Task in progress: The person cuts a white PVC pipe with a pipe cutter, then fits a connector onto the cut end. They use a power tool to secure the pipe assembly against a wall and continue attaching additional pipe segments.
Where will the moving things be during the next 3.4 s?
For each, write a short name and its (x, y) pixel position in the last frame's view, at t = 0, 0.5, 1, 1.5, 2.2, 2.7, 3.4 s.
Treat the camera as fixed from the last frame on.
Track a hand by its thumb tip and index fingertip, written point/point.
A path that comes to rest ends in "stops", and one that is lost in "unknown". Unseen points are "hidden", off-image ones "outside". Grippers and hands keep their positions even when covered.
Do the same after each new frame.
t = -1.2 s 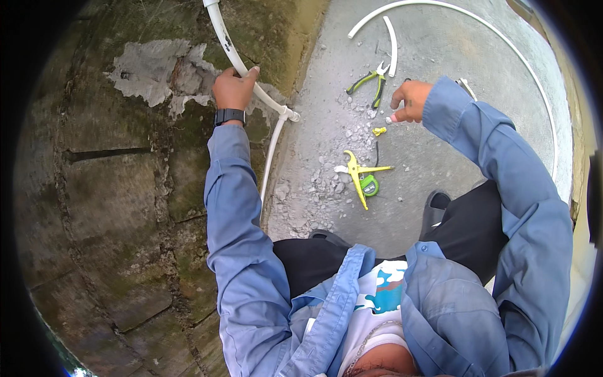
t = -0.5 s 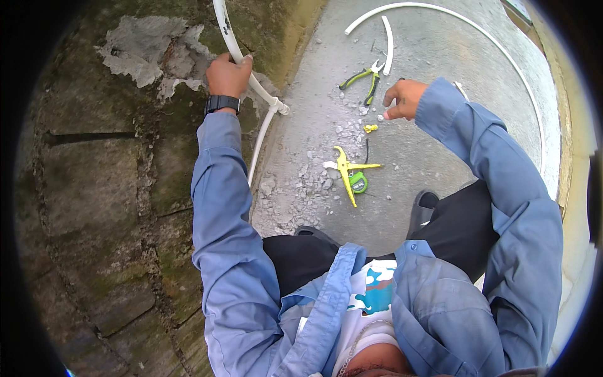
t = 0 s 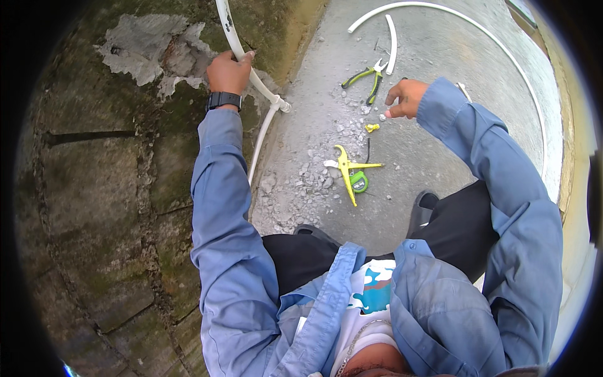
white PVC pipe assembly with elbow and tee fittings: (239, 54) (239, 54) (240, 54) (247, 46) (246, 46) (242, 48) (241, 40)
left hand: (253, 53)/(239, 60) (252, 56)/(240, 60) (253, 55)/(239, 59) (257, 57)/(245, 59) (257, 57)/(247, 59) (256, 57)/(243, 59) (255, 76)/(243, 94)
right hand: (389, 116)/(393, 106) (386, 116)/(388, 102) (386, 113)/(388, 98) (388, 126)/(391, 114) (390, 123)/(392, 108) (387, 120)/(390, 106) (479, 61)/(486, 58)

